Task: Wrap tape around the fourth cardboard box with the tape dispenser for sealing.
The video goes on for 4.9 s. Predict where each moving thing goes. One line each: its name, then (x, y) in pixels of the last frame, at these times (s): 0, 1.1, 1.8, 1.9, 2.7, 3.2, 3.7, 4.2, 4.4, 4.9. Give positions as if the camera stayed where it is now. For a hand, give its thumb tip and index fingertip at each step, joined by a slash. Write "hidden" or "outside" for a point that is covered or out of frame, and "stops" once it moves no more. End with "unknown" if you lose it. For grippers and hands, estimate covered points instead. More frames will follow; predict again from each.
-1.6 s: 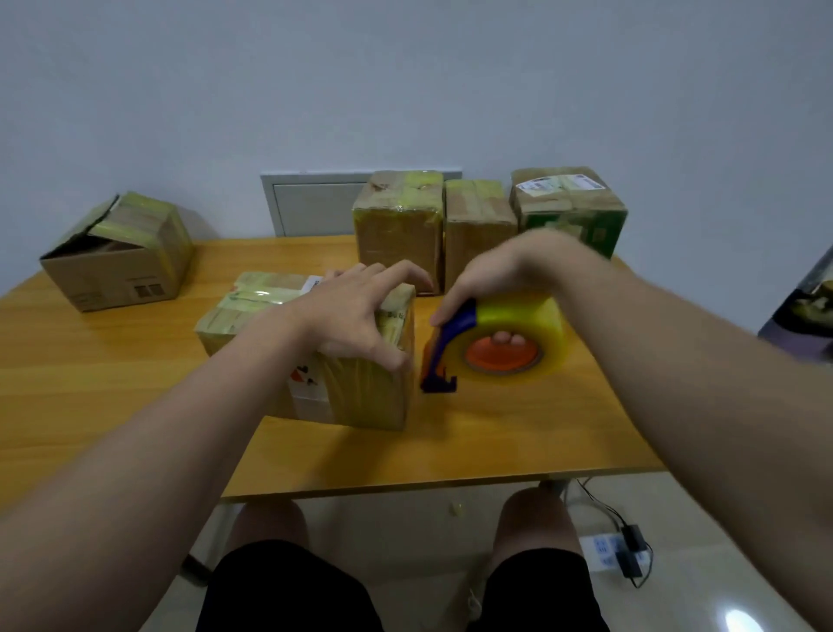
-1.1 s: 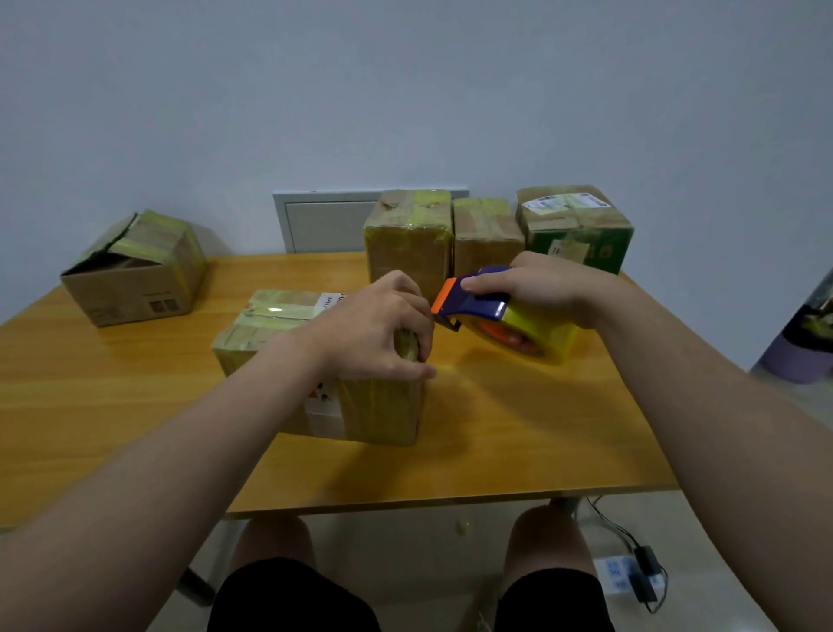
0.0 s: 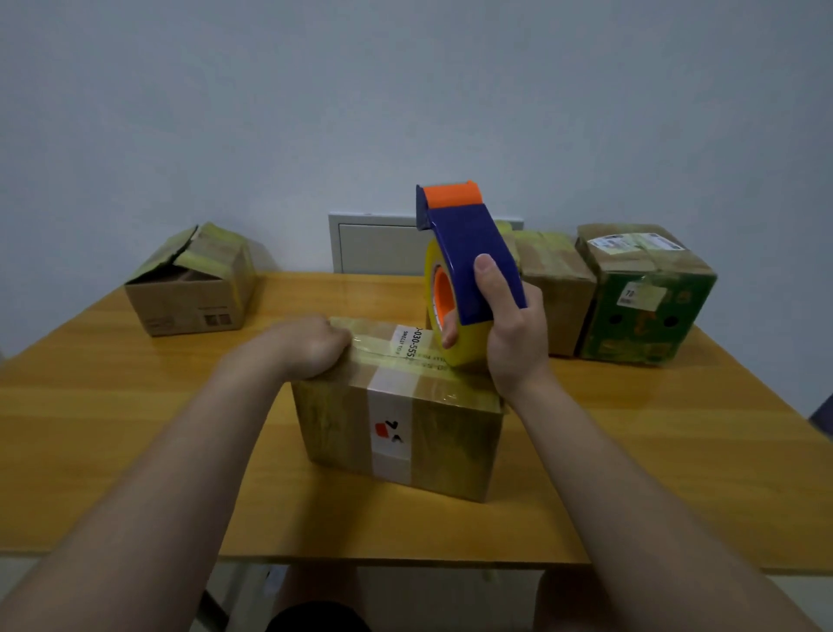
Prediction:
blue and orange tape dispenser with yellow tape roll: (466, 276) (504, 270) (477, 271) (473, 272) (474, 274) (470, 272) (589, 263) (616, 316) (628, 347) (618, 358)
taped brown cardboard box with white and red labels: (398, 407) (398, 407) (398, 407) (398, 407) (398, 407) (398, 407) (394, 404) (472, 395) (464, 406) (464, 406)
left hand: (345, 325)/(333, 340) (463, 351)/(431, 337) (353, 321)/(330, 342) (352, 320)/(327, 341) (340, 312)/(299, 358) (332, 326)/(294, 375) (545, 395)/(463, 350) (485, 407)/(484, 380) (488, 358)/(486, 347) (497, 289)/(509, 305)
right hand: (479, 262)/(450, 287) (524, 270)/(491, 280) (493, 263)/(464, 276) (490, 265)/(459, 276) (491, 272)/(460, 281) (494, 265)/(458, 280) (614, 225)/(563, 247) (668, 248)/(588, 279) (678, 279)/(585, 312) (679, 292)/(567, 316)

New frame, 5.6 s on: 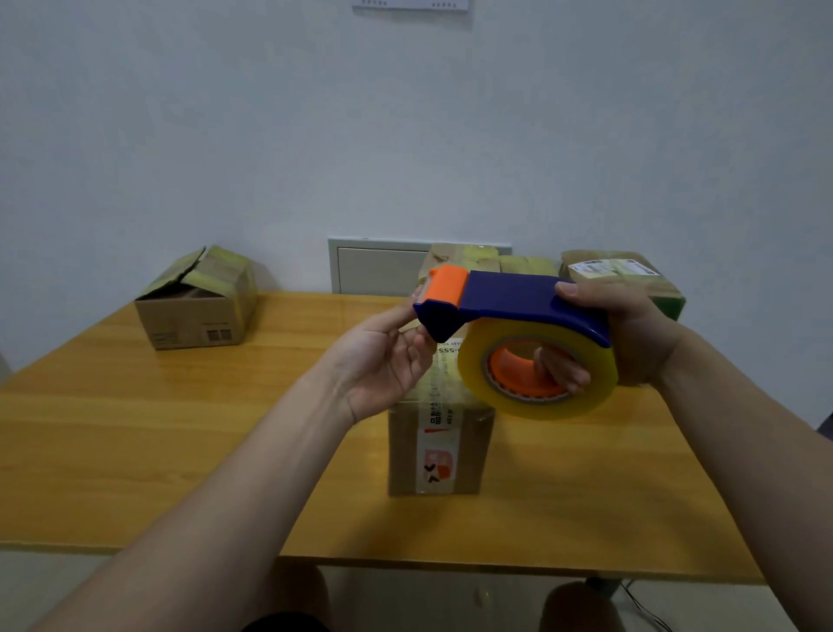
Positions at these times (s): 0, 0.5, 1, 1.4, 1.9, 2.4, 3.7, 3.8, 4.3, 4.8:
blue and orange tape dispenser with yellow tape roll: (523, 339) (518, 329) (521, 327) (524, 337) (531, 351) (566, 362) (591, 377) (589, 377) (598, 390) (615, 395)
left hand: (430, 305)/(454, 310) (419, 283)/(427, 309) (423, 304)/(450, 306) (418, 318)/(433, 322) (419, 336)/(428, 339) (401, 322)/(400, 336) (372, 359)/(375, 369) (371, 364)/(374, 374) (384, 375)/(386, 385) (394, 382)/(392, 393)
right hand: (547, 292)/(497, 327) (536, 294)/(511, 326) (545, 281)/(493, 318) (544, 288)/(498, 329) (546, 302)/(505, 330) (581, 311)/(540, 347) (593, 328)/(552, 372) (588, 331)/(557, 376) (603, 348)/(566, 383) (622, 361)/(591, 393)

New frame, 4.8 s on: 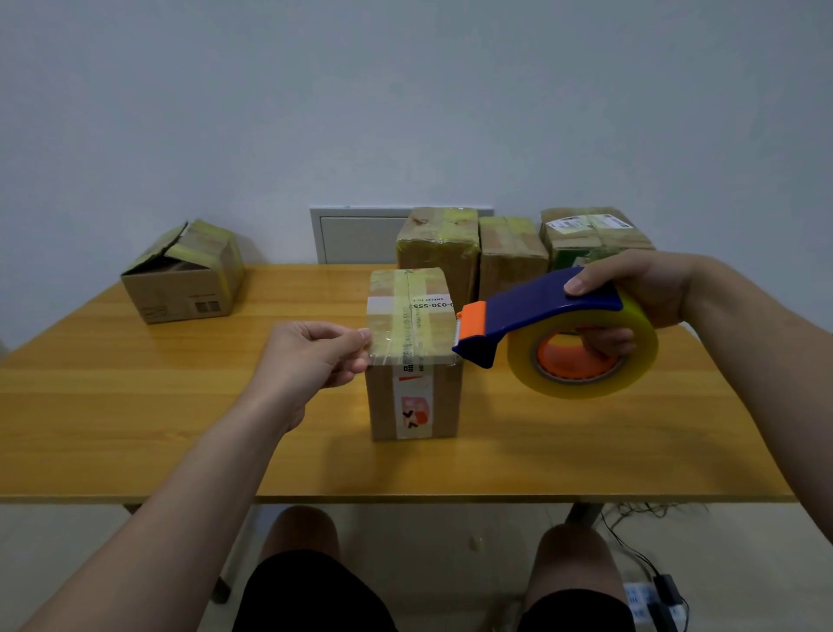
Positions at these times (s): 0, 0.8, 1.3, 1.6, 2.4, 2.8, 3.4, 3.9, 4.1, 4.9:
blue and orange tape dispenser with yellow tape roll: (566, 331) (556, 332) (560, 336) (584, 343) (583, 323) (565, 341) (540, 365) (503, 294) (450, 271) (396, 260)
left hand: (368, 334)/(367, 344) (369, 339)/(357, 326) (458, 286)/(450, 282) (466, 306)/(458, 288) (466, 309)/(464, 291) (463, 303)/(463, 293) (454, 304)/(457, 296) (449, 316)/(432, 285) (414, 306)/(412, 311) (360, 314)/(369, 322)
right hand: (569, 297)/(548, 332) (550, 299)/(538, 336) (561, 300)/(531, 338) (585, 306)/(549, 341) (576, 302)/(571, 332) unknown

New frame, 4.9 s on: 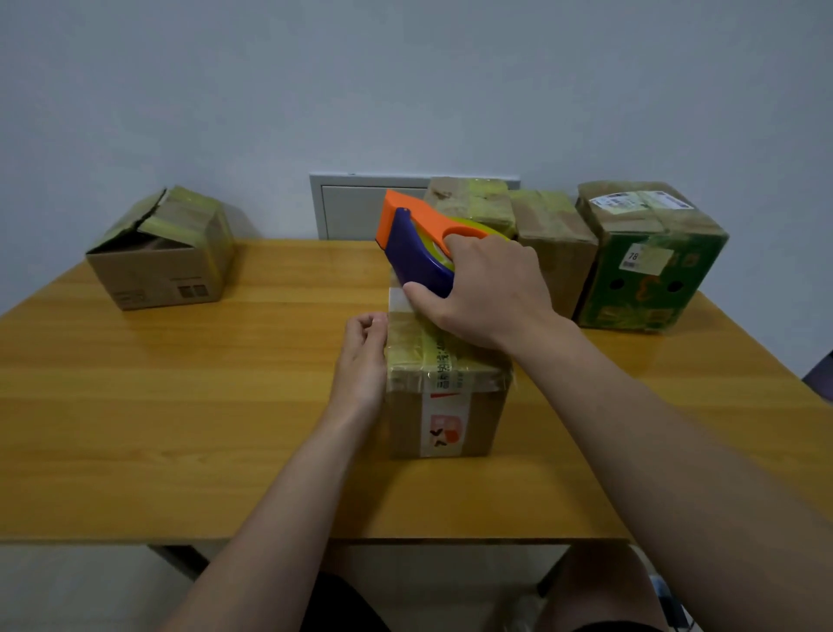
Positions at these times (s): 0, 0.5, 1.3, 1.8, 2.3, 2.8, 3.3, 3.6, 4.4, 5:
blue and orange tape dispenser with yellow tape roll: (429, 248) (428, 250) (425, 250) (432, 243) (451, 236) (492, 243) (520, 235) (524, 242) (481, 223) (492, 228)
taped brown cardboard box with white and red labels: (445, 367) (445, 367) (445, 367) (445, 367) (445, 367) (445, 356) (419, 382) (430, 387) (392, 369) (453, 378)
left hand: (380, 312)/(390, 321) (419, 374)/(389, 392) (450, 373)/(416, 344) (535, 374)/(454, 318) (510, 370)/(473, 345) (517, 348)/(473, 319) (443, 379)/(458, 336) (388, 363)/(411, 361) (519, 361)/(456, 341) (431, 381)/(453, 362)
right hand: (402, 281)/(445, 268) (403, 279)/(444, 265) (399, 279)/(440, 264) (410, 264)/(454, 267) (428, 248)/(465, 264) (475, 232)/(473, 261) (515, 201)/(497, 241) (509, 228)/(491, 253) (469, 250)/(461, 238) (511, 214)/(476, 225)

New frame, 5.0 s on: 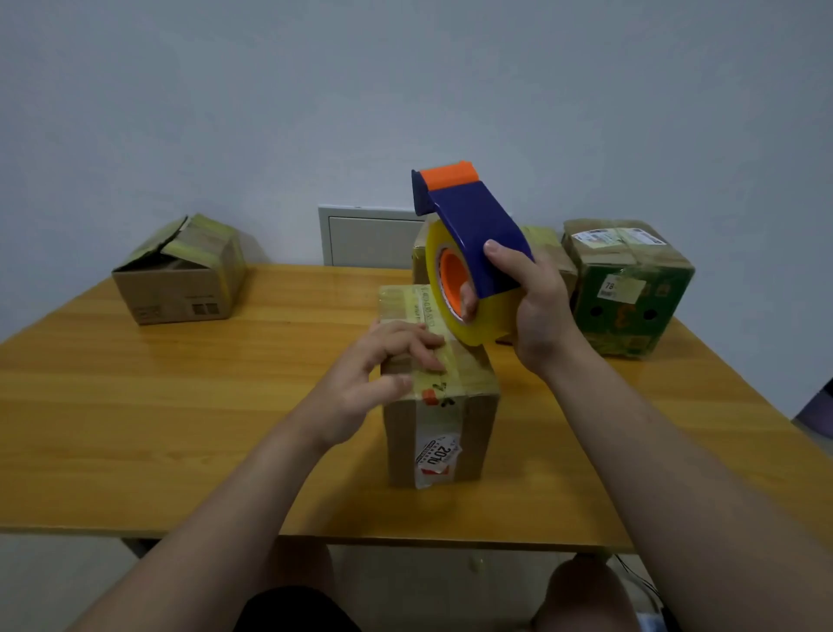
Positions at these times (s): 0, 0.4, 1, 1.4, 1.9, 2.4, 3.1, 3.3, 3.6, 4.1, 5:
blue and orange tape dispenser with yellow tape roll: (471, 255) (470, 262) (475, 263) (518, 274) (541, 319) (558, 327) (632, 372) (633, 383) (619, 388) (611, 381) (595, 381)
left hand: (415, 387)/(436, 372) (417, 288)/(419, 292) (415, 284)/(430, 280) (411, 328)/(416, 311) (431, 236)/(446, 276) (439, 299)/(445, 302) (406, 341)/(405, 351) (401, 361)/(398, 372) (393, 371)/(389, 381) (393, 367)/(385, 385) (473, 290)/(474, 296)
right hand: (485, 244)/(459, 253) (481, 258)/(459, 272) (489, 266)/(462, 280) (557, 225)/(500, 245) (567, 253)/(503, 290) (587, 267)/(515, 303) (632, 313)/(582, 354) (625, 332)/(583, 369) (613, 345)/(572, 373) (593, 342)/(574, 373) (581, 342)/(567, 382)

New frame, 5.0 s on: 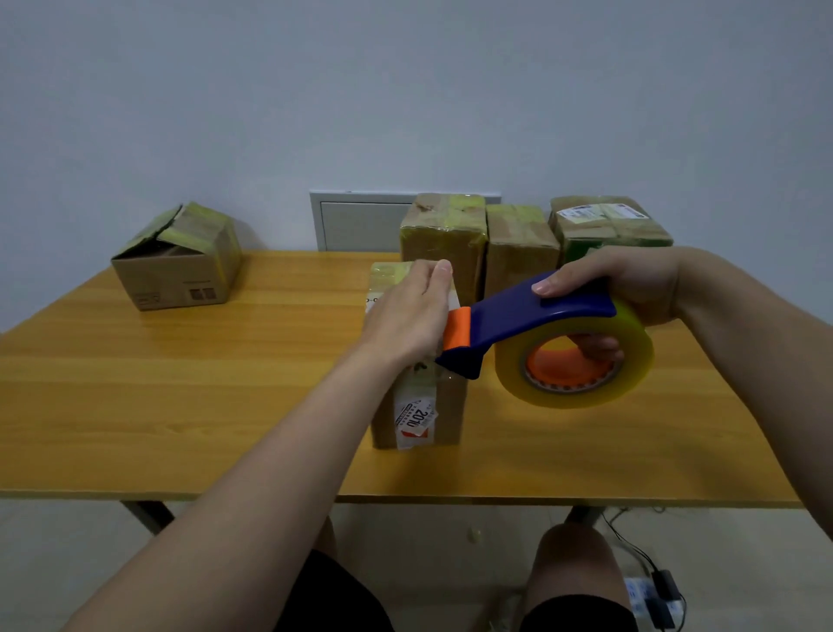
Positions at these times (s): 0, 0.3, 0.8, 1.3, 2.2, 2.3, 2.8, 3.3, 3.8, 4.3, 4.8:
blue and orange tape dispenser with yellow tape roll: (557, 339) (589, 344) (610, 341) (598, 328) (496, 239) (465, 224) (414, 239) stops
left hand: (449, 261)/(453, 269) (442, 278)/(444, 292) (472, 314)/(454, 295) (470, 314)/(456, 287) (435, 316)/(438, 310) (418, 286)/(417, 286) (408, 273)/(401, 292) (412, 328)/(408, 337) (469, 363)/(420, 345) (484, 371)/(429, 345) (487, 381)/(479, 379)
right hand: (540, 301)/(535, 343) (576, 297)/(545, 337) (599, 306)/(574, 346) (568, 300)/(575, 330) (482, 196)/(491, 239) (466, 187)/(464, 231) (422, 204)/(405, 229) (422, 201)/(403, 230) (424, 202)/(404, 236) (429, 205)/(408, 249) (422, 200)/(409, 241)

